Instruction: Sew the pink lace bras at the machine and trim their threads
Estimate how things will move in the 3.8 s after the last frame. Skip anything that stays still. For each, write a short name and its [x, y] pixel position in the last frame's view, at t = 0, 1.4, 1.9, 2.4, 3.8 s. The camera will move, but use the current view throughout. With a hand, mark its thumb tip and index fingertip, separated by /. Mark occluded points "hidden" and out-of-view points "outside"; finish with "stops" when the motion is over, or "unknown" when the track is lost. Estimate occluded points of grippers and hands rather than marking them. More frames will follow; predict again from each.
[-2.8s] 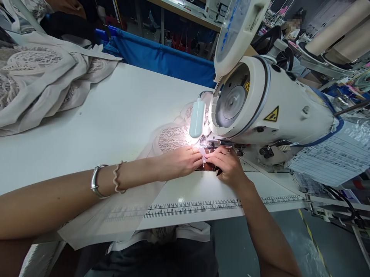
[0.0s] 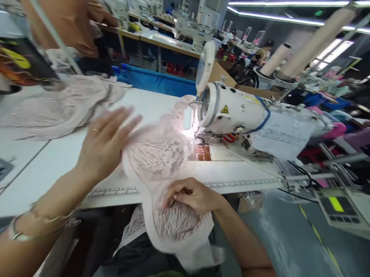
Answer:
pink lace bra: [162, 185] [157, 170] [149, 179] [161, 178] [199, 183]
black thread snips: hidden [172, 170] [163, 183] [179, 178] [201, 152]
left hand: [132, 145]/[138, 128] [169, 188]/[159, 209] [153, 161]/[146, 177] [167, 158]/[158, 169] [197, 164]/[192, 154]
right hand: [172, 196]/[166, 212] [172, 171]/[172, 174] [153, 186]/[166, 192] [172, 178]/[185, 187] [199, 151]/[201, 153]

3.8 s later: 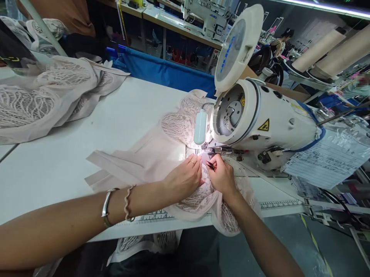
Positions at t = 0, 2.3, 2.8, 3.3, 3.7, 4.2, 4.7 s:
pink lace bra: [202, 192] [202, 182] [204, 183] [203, 177] [203, 174] [204, 170] [206, 170]
black thread snips: [210, 165] [212, 165] [220, 178] [212, 171] [214, 170] [216, 167] [223, 176]
left hand: [205, 180]/[199, 166] [198, 170]/[195, 167] unknown
right hand: [208, 163]/[210, 165] [212, 163]/[208, 165] [217, 173]/[214, 168] [214, 170]/[204, 155] [218, 169]/[204, 155] [217, 164]/[203, 156] [226, 173]/[214, 166]

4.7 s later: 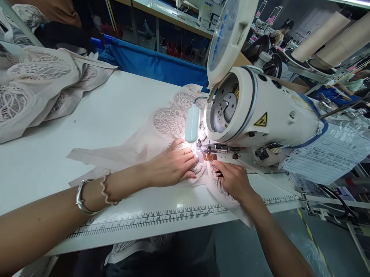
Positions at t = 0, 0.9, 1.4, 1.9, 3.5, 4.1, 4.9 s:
pink lace bra: [173, 117] [173, 117] [145, 99] [101, 72] [107, 272] outside hidden
pink lace bra: [201, 169] [200, 163] [200, 158] [201, 162] stops
black thread snips: [219, 174] [225, 170] [229, 168] [153, 178] outside outside outside
left hand: [198, 174]/[192, 167] [195, 164]/[192, 157] unknown
right hand: [222, 170]/[210, 164] [217, 162]/[200, 154] [228, 162]/[222, 158] [155, 161]/[148, 188] outside outside outside

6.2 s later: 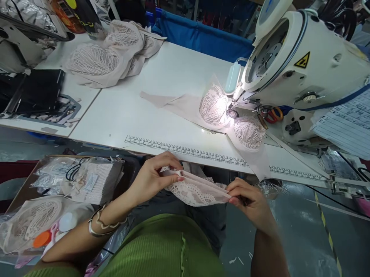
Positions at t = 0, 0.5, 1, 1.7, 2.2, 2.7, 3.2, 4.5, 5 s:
pink lace bra: [198, 190] [195, 182] [202, 193] [208, 187] [210, 188] [208, 190] [208, 189] [224, 212] [182, 183]
black thread snips: [244, 200] [241, 188] [255, 195] [233, 190] [235, 187] [241, 186] hidden [266, 264] [219, 189]
left hand: [183, 175]/[182, 174] [179, 168]/[179, 170] [187, 181]/[186, 176] [205, 183]/[199, 190] [209, 185]/[202, 183] [214, 181]/[208, 189] [214, 180]/[211, 188] [202, 187]/[222, 181] [170, 179]/[168, 184]
right hand: [228, 197]/[225, 202] [226, 179]/[228, 180] [233, 192]/[237, 200] [217, 186]/[218, 190] [219, 182]/[226, 184] [226, 178]/[219, 181] [217, 179]/[213, 179] [235, 275]/[238, 255] [215, 191]/[214, 186]

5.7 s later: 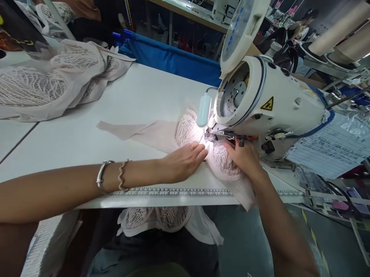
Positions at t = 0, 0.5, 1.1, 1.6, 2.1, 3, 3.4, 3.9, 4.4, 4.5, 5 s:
pink lace bra: [209, 149] [208, 149] [204, 148] [204, 149] [206, 150] [204, 150] [198, 143] [193, 138] [191, 128] stops
black thread snips: [230, 144] [224, 151] [218, 153] [218, 148] [217, 155] [216, 154] [219, 159] [216, 158] [217, 159] stops
left hand: [198, 161]/[199, 163] [197, 149]/[200, 151] [188, 141]/[200, 144] [199, 143]/[199, 147] [198, 154]/[205, 145] [205, 158]/[202, 158] [203, 152]/[204, 154] [198, 140]/[199, 145] [200, 143]/[198, 148] [198, 142]/[197, 149] [199, 146]/[198, 151]
right hand: [224, 142]/[226, 141] [224, 149]/[214, 143] [225, 151]/[207, 143] [216, 148]/[217, 151] [224, 151]/[208, 143] [221, 154]/[207, 145] [218, 152]/[207, 152] [217, 151]/[205, 149] [218, 150]/[204, 147] [218, 151]/[204, 148] [217, 150]/[205, 151]

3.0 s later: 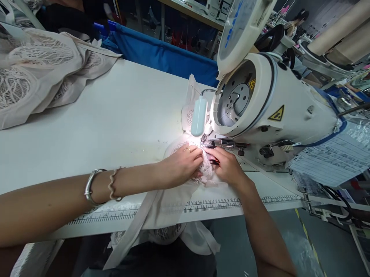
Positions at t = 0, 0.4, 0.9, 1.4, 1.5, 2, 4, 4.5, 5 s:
pink lace bra: [199, 158] [194, 150] [188, 144] [185, 134] [185, 132] [183, 131] [174, 120] stops
pink lace bra: [30, 71] [30, 71] [30, 71] [30, 71] [30, 71] [30, 71] [30, 71] outside [163, 209]
black thread snips: [213, 162] [216, 167] [213, 166] [214, 167] [214, 167] [215, 170] [221, 186] [215, 197] [195, 252]
left hand: [201, 167]/[198, 167] [199, 161]/[200, 162] [193, 148]/[194, 152] [195, 151]/[194, 156] [194, 150]/[192, 157] [194, 154]/[193, 159] [75, 99]/[57, 77] outside [103, 163]/[130, 143]
right hand: [218, 161]/[203, 151] [216, 159]/[203, 160] [214, 159]/[201, 157] [216, 158]/[200, 154] [215, 158]/[200, 156] [214, 158]/[201, 158] [226, 181]/[210, 178] [218, 191]/[203, 189] [170, 258]/outside

